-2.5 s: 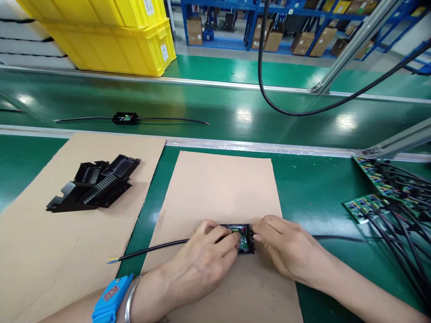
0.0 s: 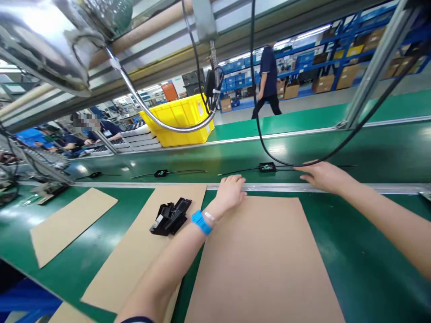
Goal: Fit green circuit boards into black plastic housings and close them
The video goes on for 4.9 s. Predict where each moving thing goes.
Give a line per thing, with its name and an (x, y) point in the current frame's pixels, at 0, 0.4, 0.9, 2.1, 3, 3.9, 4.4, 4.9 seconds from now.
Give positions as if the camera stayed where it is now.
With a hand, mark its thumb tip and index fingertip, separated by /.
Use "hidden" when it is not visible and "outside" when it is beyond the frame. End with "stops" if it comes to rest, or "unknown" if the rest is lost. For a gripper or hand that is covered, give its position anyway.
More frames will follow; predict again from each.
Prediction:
black plastic housing: hidden hidden (204, 223) (274, 236) (280, 233) (275, 240) stops
black plastic housing: hidden hidden (160, 253) (276, 264) (281, 260) (279, 267) stops
black plastic housing: hidden hidden (163, 300) (286, 301) (289, 298) stops
left hand: (245, 192)/(244, 180) (173, 229)/(173, 221) (162, 261)/(169, 271) (279, 270)/(283, 263) (297, 253)/(294, 242) unknown
right hand: (303, 171)/(298, 169) (207, 225)/(201, 223) (201, 219)/(200, 224) outside outside outside unknown

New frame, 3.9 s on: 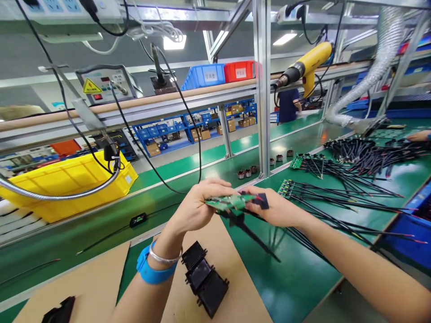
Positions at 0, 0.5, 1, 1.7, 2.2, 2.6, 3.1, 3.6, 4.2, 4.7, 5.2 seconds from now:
green circuit board with cables: (230, 201) (197, 191) (206, 182) (224, 248) (230, 252) (228, 256) (187, 252) (175, 244) (178, 246) (181, 246) (183, 246)
green circuit board with cables: hidden hidden (220, 198) (235, 273) (236, 273) (237, 279) (216, 284) stops
green circuit board with cables: hidden hidden (223, 219) (239, 287) (242, 287) (241, 301) (239, 282) stops
green circuit board with cables: hidden hidden (227, 241) (247, 309) (251, 309) (251, 318) (250, 309) stops
left hand: (226, 200)/(234, 195) (231, 200)/(223, 190) (196, 260)/(203, 226) (230, 304)/(235, 299) (229, 311)/(234, 297) outside/(227, 290) (188, 289)/(185, 264) (186, 253)/(186, 249) (186, 264)/(190, 247) (187, 269)/(191, 250) (178, 262)/(183, 265)
right hand: (249, 204)/(243, 199) (239, 204)/(240, 202) (262, 196)/(259, 188) (233, 257)/(238, 255) (248, 294)/(239, 276) (241, 275)/(237, 268) (207, 259)/(215, 263) (194, 242)/(191, 245) (198, 251)/(202, 252) (197, 254)/(198, 255) (200, 252)/(198, 256)

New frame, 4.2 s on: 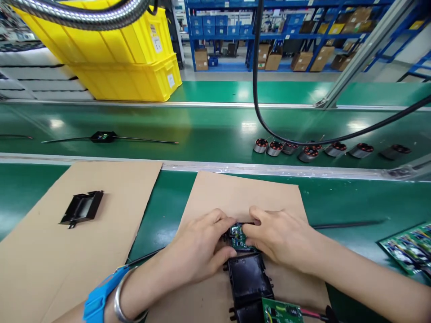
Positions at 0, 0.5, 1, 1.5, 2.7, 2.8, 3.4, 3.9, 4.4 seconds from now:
black plastic housing: (241, 242) (243, 242) (243, 244) (243, 244) (252, 244) (251, 242) (250, 240) (247, 242) (252, 241)
green circuit board with cables: (240, 236) (245, 233) (252, 240) (254, 242) (265, 247) (261, 244) (254, 241) (244, 242) (255, 241)
left hand: (233, 250)/(242, 224) (231, 252)/(239, 224) (220, 236)/(226, 242) (213, 246)/(222, 248) (228, 258)/(252, 247) (227, 255)/(250, 248) (229, 259)/(246, 248) (230, 259)/(247, 248) (228, 264)/(244, 253)
right hand: (252, 235)/(256, 239) (249, 239)/(250, 240) (253, 237)/(249, 241) (251, 242)/(250, 243) (255, 258)/(248, 230) (254, 257)/(248, 230) (271, 238)/(267, 245) (269, 230)/(271, 245) (269, 234)/(269, 239)

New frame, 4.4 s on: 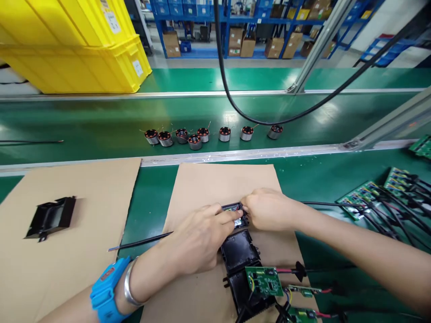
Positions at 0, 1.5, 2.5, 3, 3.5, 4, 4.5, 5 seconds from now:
black plastic housing: (235, 218) (233, 121) (195, 130) stops
green circuit board with cables: (235, 215) (233, 118) (196, 129) stops
green circuit board with cables: (264, 281) (264, 281) (236, 242) (238, 245) (239, 246) (237, 245) stops
left hand: (217, 245)/(232, 232) (213, 115)/(209, 107) (239, 248)/(238, 253) (234, 269)/(234, 239) (226, 265)/(229, 240) (225, 271)/(229, 238) (211, 264)/(218, 263) (216, 254)/(215, 255)
right hand: (252, 212)/(253, 217) (264, 138)/(258, 133) (253, 253)/(240, 245) (249, 246)/(247, 240) (255, 246)/(246, 245) (252, 242)/(245, 248) (246, 240)/(242, 245) (243, 247)/(241, 245)

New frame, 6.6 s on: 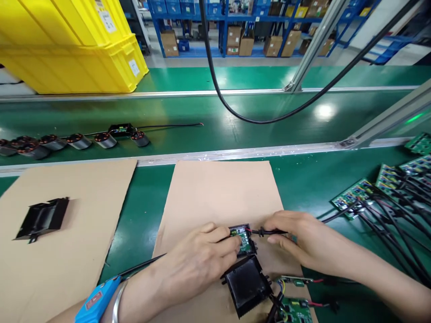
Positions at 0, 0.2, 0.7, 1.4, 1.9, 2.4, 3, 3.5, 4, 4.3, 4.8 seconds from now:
black plastic housing: (240, 240) (240, 242) (236, 243) (238, 237) (247, 255) (245, 238) (253, 243) (262, 246) (259, 245) (261, 252) (246, 259)
green circuit board with cables: (240, 240) (240, 241) (236, 242) (238, 234) (247, 255) (245, 236) (253, 243) (262, 247) (259, 243) (261, 252) (246, 259)
right hand: (275, 235)/(266, 234) (267, 236)/(266, 246) (264, 235)/(266, 251) (262, 240)/(262, 249) (262, 234)/(256, 235) (260, 238)/(256, 241) (260, 235)/(256, 237) (263, 234)/(259, 243) (264, 235)/(260, 245) (262, 233)/(257, 235) (222, 240)/(224, 227)

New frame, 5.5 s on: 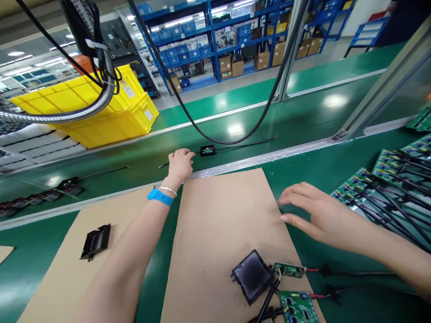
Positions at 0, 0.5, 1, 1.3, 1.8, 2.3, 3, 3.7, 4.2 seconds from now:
black plastic housing: (207, 151) (184, 164) stops
black plastic housing: (253, 276) (254, 276) (247, 259) (253, 264) (245, 264) (246, 261) (244, 262) (244, 262) (244, 257)
green circuit board with cables: (207, 151) (184, 164) stops
green circuit board with cables: (289, 270) (284, 260) (249, 252) (249, 254) (239, 255) (241, 260) (241, 259) (240, 258) (243, 253)
left hand: (193, 160)/(197, 157) outside/(258, 260) (240, 281)/(240, 252) (243, 262)/(235, 269) (239, 266)/(230, 269) (238, 277)/(237, 247) (235, 276)/(235, 247) (232, 265)/(229, 267) (224, 259)/(235, 261)
right hand: (284, 216)/(279, 209) (278, 263)/(271, 267) (264, 270)/(260, 257) (268, 245)/(270, 251) (251, 259)/(238, 248) (253, 255)/(236, 252) (252, 253)/(250, 258) (253, 252)/(249, 259) (244, 253)/(245, 254)

